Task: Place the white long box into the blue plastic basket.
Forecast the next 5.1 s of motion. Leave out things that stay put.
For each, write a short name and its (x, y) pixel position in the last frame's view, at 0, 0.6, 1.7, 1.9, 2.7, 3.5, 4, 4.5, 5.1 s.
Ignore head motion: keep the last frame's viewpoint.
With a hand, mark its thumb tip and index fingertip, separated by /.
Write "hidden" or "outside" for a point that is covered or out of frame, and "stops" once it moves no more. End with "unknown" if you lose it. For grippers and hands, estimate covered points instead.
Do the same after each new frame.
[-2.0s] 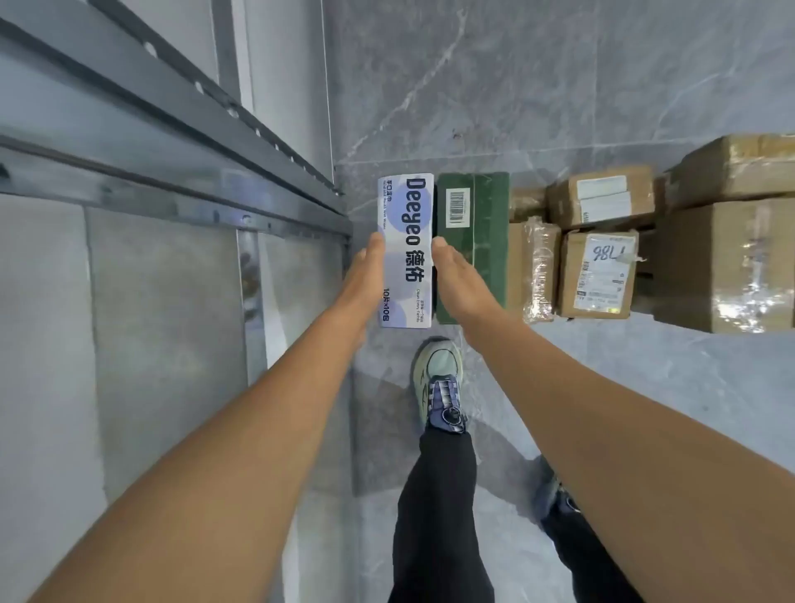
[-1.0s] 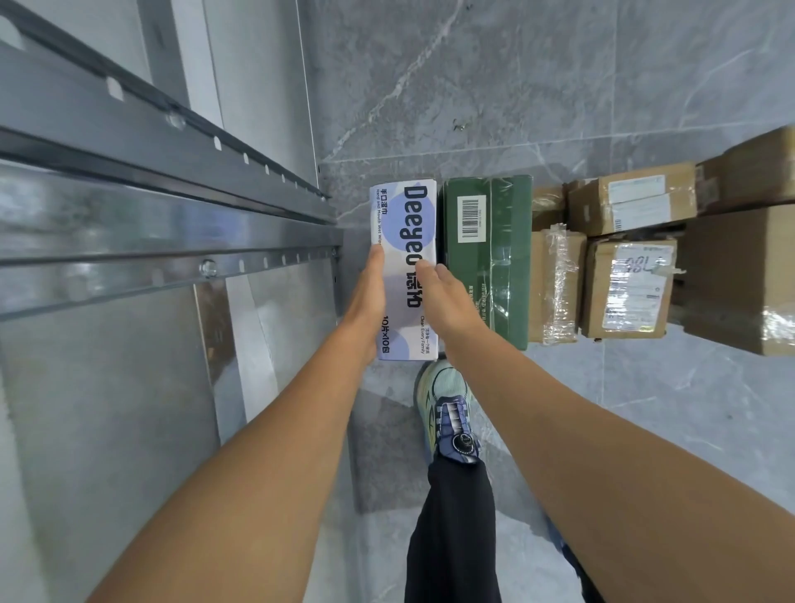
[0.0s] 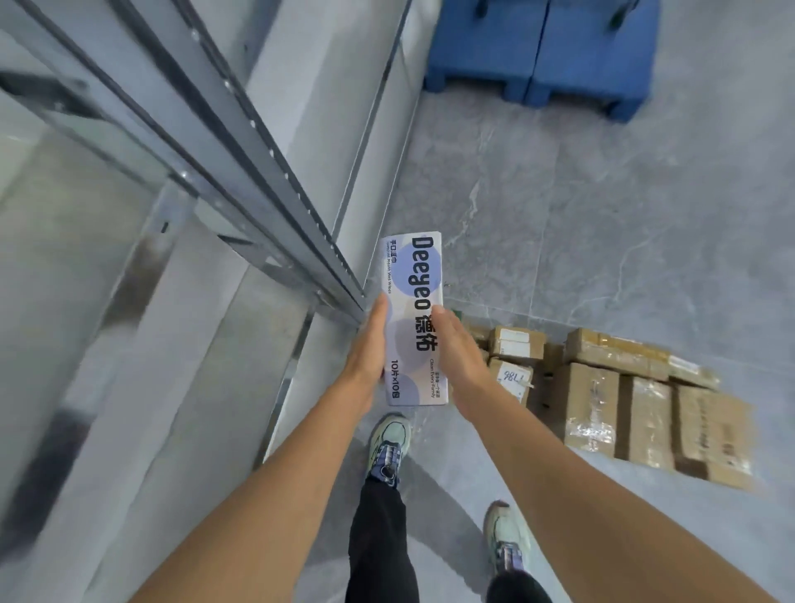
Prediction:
white long Deeyeo box: (414, 318) outside hidden hidden hidden hidden hidden outside outside
left hand: (384, 302)/(416, 313) outside/(363, 543) unknown
right hand: (437, 299)/(429, 307) (430, 547)/(365, 552) unknown

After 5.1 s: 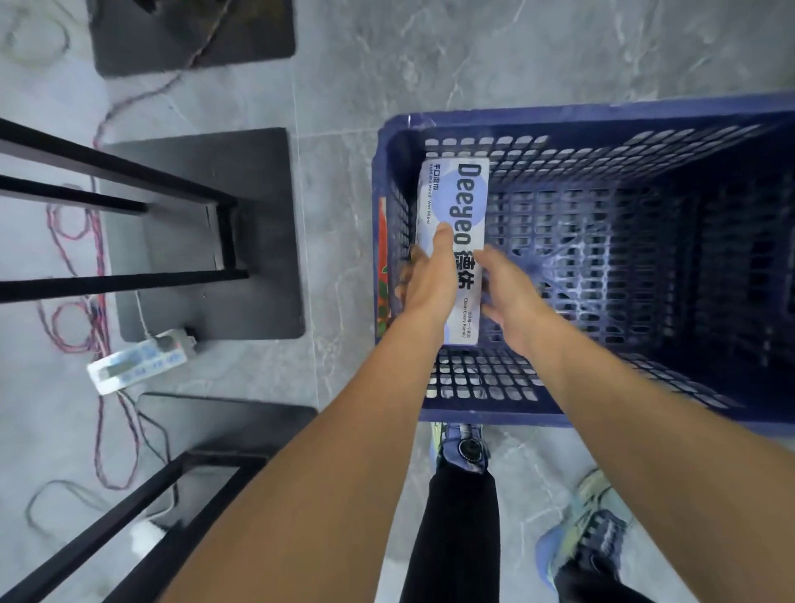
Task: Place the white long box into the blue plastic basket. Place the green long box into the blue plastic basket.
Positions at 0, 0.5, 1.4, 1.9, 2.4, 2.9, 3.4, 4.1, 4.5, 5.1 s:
white long Deeyeo box: (453, 250) (435, 251) (435, 229) stops
left hand: (448, 217)/(433, 241) (441, 245)/(428, 253) unknown
right hand: (477, 258)/(459, 256) (464, 251)/(440, 261) outside unknown

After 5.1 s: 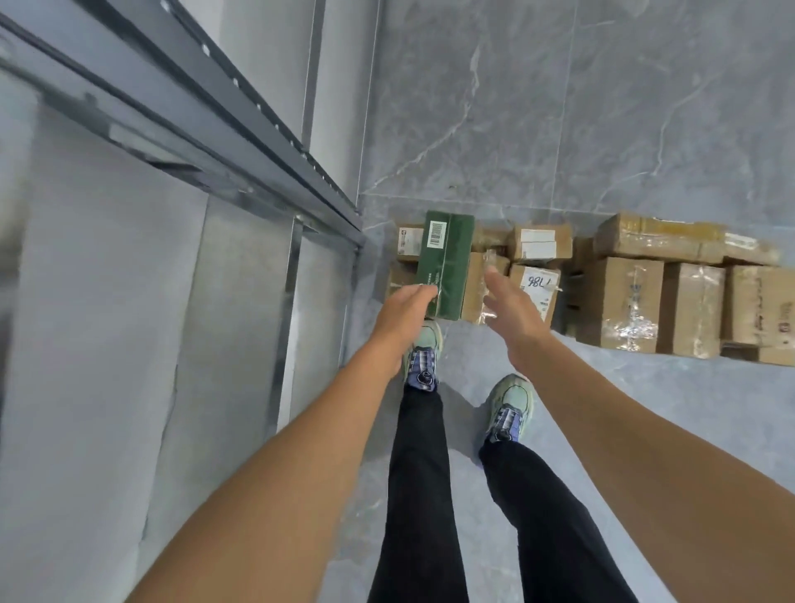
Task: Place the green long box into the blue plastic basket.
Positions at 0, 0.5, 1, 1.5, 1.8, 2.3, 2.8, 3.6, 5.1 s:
green long box: (445, 265) (446, 264) (445, 265) (440, 241) (458, 224) (269, 598) hidden hidden outside
left hand: (434, 288)/(434, 292) (427, 251)/(429, 258) (434, 247)/(435, 251) (418, 229)/(425, 224) (434, 226)/(440, 209) unknown
right hand: (486, 265)/(486, 271) (466, 250)/(463, 261) (462, 256)/(456, 264) (475, 227)/(478, 227) (531, 193)/(508, 196) unknown

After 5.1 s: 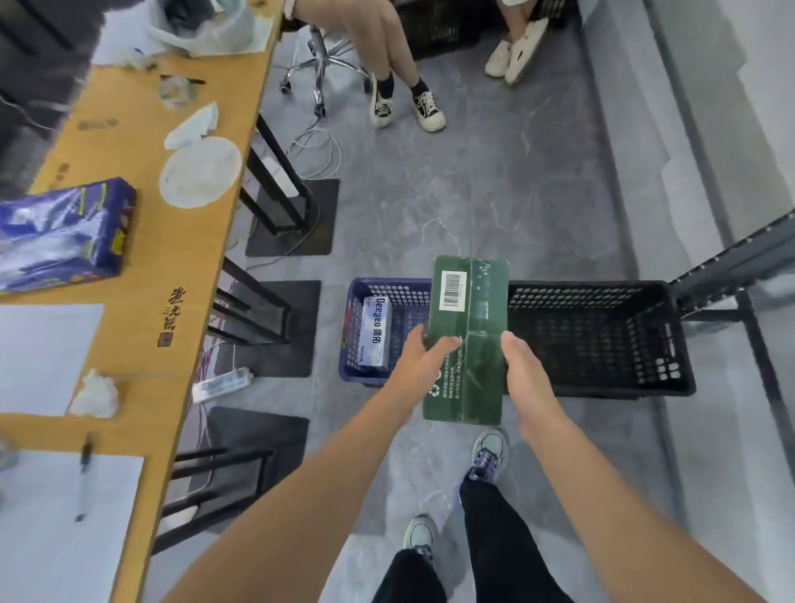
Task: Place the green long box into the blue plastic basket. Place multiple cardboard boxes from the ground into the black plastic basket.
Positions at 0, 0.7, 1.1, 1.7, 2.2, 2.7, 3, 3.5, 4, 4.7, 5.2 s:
green long box: (467, 339) (413, 299) (401, 316) (396, 319) (401, 310) (401, 310) (401, 310) hidden hidden hidden hidden
left hand: (465, 338)/(447, 331) (412, 300)/(402, 310) (403, 315)/(394, 323) (401, 333)/(396, 331) (406, 320)/(398, 319) (456, 262)/(447, 262) (546, 204)/(534, 202) outside outside unknown
right hand: (504, 335)/(488, 335) (439, 303)/(442, 307) (418, 317)/(423, 326) (414, 327)/(421, 325) (414, 316)/(425, 316) (479, 258)/(489, 256) (600, 211)/(608, 209) outside unknown

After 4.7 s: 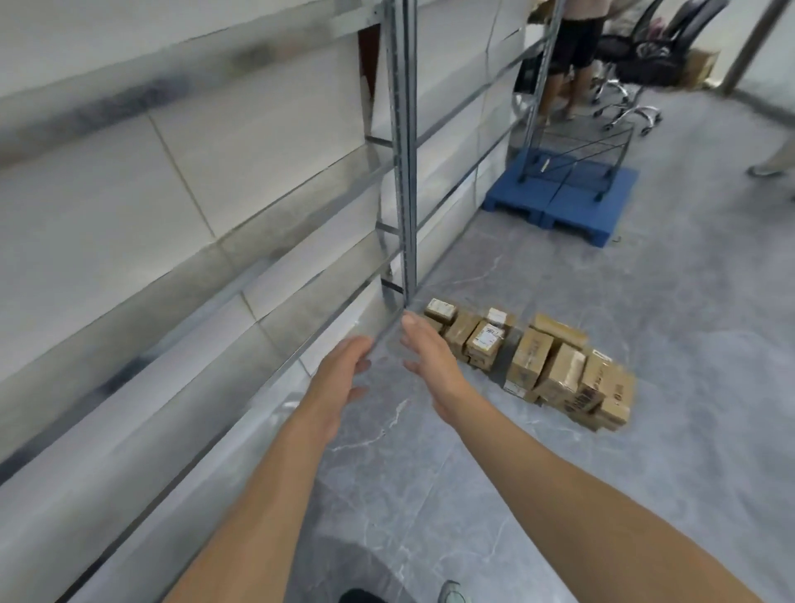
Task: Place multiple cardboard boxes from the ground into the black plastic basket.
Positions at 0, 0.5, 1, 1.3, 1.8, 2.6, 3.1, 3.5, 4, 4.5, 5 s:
taped brown cardboard box: (530, 357) (530, 357) (530, 357) (530, 357) (530, 357) (531, 357) (529, 359) (531, 331) (555, 236) (505, 188) (378, 252)
left hand: (369, 338)/(376, 339) (464, 283)/(467, 287) (505, 272)/(504, 279) (533, 276)/(528, 286) (540, 295)/(536, 304) (533, 335)/(519, 339) (535, 332)/(525, 340) (534, 305)/(532, 310) (563, 207)/(551, 220) (508, 171)/(506, 172) (380, 240)/(375, 240)
right hand: (404, 318)/(404, 311) (495, 281)/(498, 286) (535, 277)/(538, 289) (563, 286)/(563, 299) (566, 301)/(564, 312) (550, 334)/(548, 351) (548, 346)/(546, 355) (552, 312)/(552, 324) (583, 207)/(570, 225) (533, 164)/(519, 171) (399, 214)/(386, 236)

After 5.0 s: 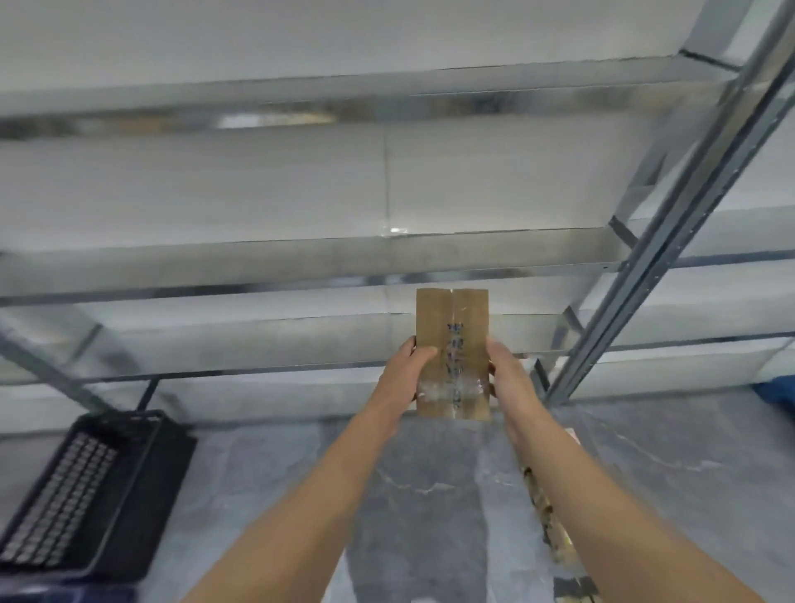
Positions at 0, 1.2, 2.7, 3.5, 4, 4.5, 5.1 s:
taped brown cardboard box: (452, 353) (34, 421) (46, 520) (76, 555) (79, 556) (87, 556) (87, 556)
left hand: (436, 349)/(442, 343) outside outside/(8, 532) (56, 541)/(50, 561) (50, 540)/(52, 553) outside outside
right hand: (490, 338)/(462, 347) (26, 381)/(20, 403) (6, 501)/(20, 507) (57, 540)/(49, 550) (41, 535)/(57, 537) outside outside

